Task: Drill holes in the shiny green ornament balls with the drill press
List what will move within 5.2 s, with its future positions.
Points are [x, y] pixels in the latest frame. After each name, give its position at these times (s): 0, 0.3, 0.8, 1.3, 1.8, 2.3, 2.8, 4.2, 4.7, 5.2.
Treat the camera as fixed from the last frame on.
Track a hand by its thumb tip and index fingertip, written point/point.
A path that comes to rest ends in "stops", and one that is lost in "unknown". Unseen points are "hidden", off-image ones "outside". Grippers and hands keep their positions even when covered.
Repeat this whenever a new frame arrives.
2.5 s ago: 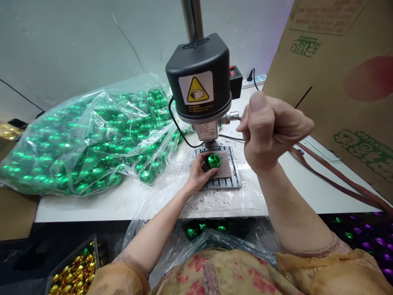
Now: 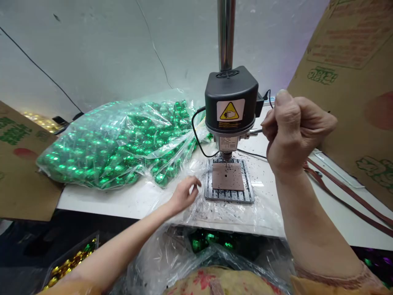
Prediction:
shiny green ornament ball: hidden hidden [190, 146] [211, 167] [217, 166] [225, 169] [227, 171] [228, 171] [220, 198] hidden
metal drill press lever: [260, 131] [258, 129] [260, 128] [263, 132] [266, 131] [266, 133] [266, 134] [261, 142] [262, 134] [260, 134]
left hand: [192, 188]/[200, 188] [197, 152]/[203, 149] [196, 148]/[197, 144] [209, 162]/[209, 159] [220, 167]/[216, 159] [228, 175]/[223, 162] [232, 178]/[225, 163] [232, 178]/[227, 163] [229, 208]/[222, 189] [199, 173]/[206, 170]
right hand: [280, 94]/[263, 126] [278, 95]/[263, 127] [281, 97]/[265, 129] [283, 100]/[267, 132] [284, 99]/[267, 132] [286, 99]/[268, 132] [280, 119]/[267, 148] [264, 154]/[266, 174] [276, 89]/[269, 127] [284, 95]/[265, 129]

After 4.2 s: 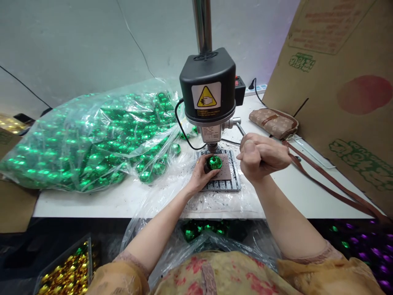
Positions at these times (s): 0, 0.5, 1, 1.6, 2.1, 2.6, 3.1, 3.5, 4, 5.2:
shiny green ornament ball: [215, 163] [208, 190] hidden hidden hidden hidden hidden hidden hidden hidden
shiny green ornament ball: [176, 149] [176, 149] [176, 149] [168, 144] [187, 161] [205, 156] [212, 160] [215, 162] stops
metal drill press lever: [242, 131] [241, 123] [238, 122] [239, 122] [241, 122] [242, 121] [243, 121] [242, 121] [243, 123] [241, 131]
left hand: [219, 169]/[214, 156] [217, 199]/[209, 181] [186, 167]/[193, 164] [171, 151]/[172, 147] [184, 156]/[181, 151] [207, 159]/[201, 151] [216, 166]/[209, 155] [218, 168]/[212, 155] stops
right hand: [244, 144]/[248, 163] [251, 71]/[247, 115] [260, 79]/[243, 117] [257, 83]/[242, 118] [258, 85]/[243, 123] [261, 83]/[244, 122] [262, 84]/[244, 121] [262, 84]/[245, 122] [256, 107]/[246, 141] [243, 141]/[248, 160]

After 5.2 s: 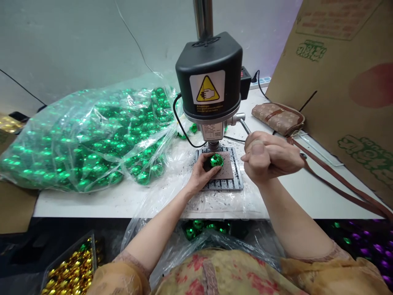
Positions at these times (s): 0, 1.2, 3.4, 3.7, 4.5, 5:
metal drill press lever: [246, 129] [242, 127] [233, 125] hidden hidden [235, 118]
left hand: [221, 167]/[214, 155] [207, 244]/[208, 235] [128, 159]/[128, 155] unknown
right hand: [250, 140]/[254, 161] [282, 73]/[250, 110] [260, 84]/[253, 116] unknown

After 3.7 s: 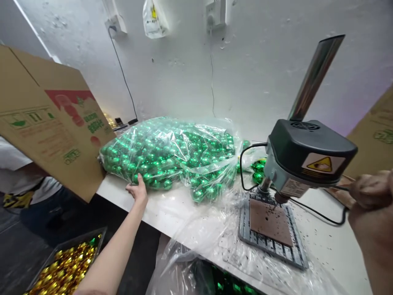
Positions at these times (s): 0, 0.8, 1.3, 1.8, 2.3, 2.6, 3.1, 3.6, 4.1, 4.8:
shiny green ornament ball: hidden hidden hidden hidden hidden [228, 179] [234, 181] [251, 200] [263, 203] [270, 211]
metal drill press lever: hidden hidden [345, 185] [347, 184] [348, 185] [349, 185] [350, 186] [353, 187] [361, 187] [362, 187]

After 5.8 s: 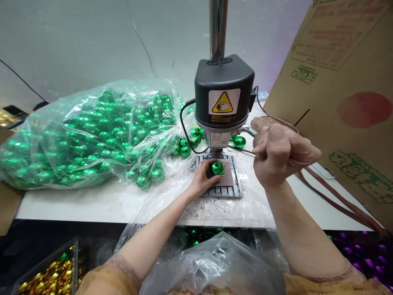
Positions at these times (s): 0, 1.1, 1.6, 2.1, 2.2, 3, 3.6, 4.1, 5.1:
shiny green ornament ball: [217, 168] [217, 169] [210, 196] hidden hidden hidden hidden hidden hidden
shiny green ornament ball: [185, 149] [185, 149] [185, 149] [185, 149] [185, 149] [205, 171] [212, 167] [217, 168] [218, 168]
metal drill press lever: [251, 133] [250, 138] [254, 130] [252, 130] [252, 130] [257, 128] [259, 129] [257, 131] [252, 137]
left hand: [221, 174]/[217, 161] [221, 175]/[217, 160] [218, 205]/[211, 188] [196, 244]/[203, 244] [189, 202]/[196, 205] [205, 173]/[200, 160] [215, 173]/[213, 158] [220, 174]/[216, 159] [222, 174]/[217, 159]
right hand: [268, 129]/[255, 152] [255, 153]/[255, 172] [274, 85]/[260, 125] [275, 93]/[259, 130] [274, 93]/[259, 129] [278, 94]/[258, 132] [279, 96]/[260, 133] [279, 100]/[259, 136] [263, 143]/[260, 165]

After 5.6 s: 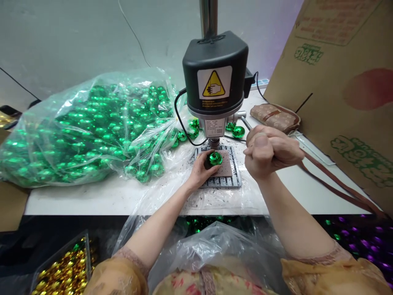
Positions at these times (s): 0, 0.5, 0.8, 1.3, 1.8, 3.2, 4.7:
shiny green ornament ball: [215, 159] [210, 167] [195, 186] hidden hidden hidden hidden
shiny green ornament ball: [182, 136] [182, 136] [182, 136] [182, 136] [179, 132] [215, 159] [215, 158]
metal drill press lever: [247, 125] [250, 115] [248, 117] [246, 115] [244, 112] [251, 112] [248, 123]
left hand: [220, 165]/[215, 151] [217, 166]/[208, 154] [208, 180]/[200, 167] [191, 215]/[200, 211] [183, 137]/[189, 134] [221, 165]/[213, 153] [221, 165]/[213, 153]
right hand: [249, 137]/[252, 155] [273, 52]/[254, 104] [277, 57]/[255, 107] [274, 64]/[253, 108] [273, 65]/[253, 108] [279, 64]/[255, 111] [256, 126]/[259, 152]

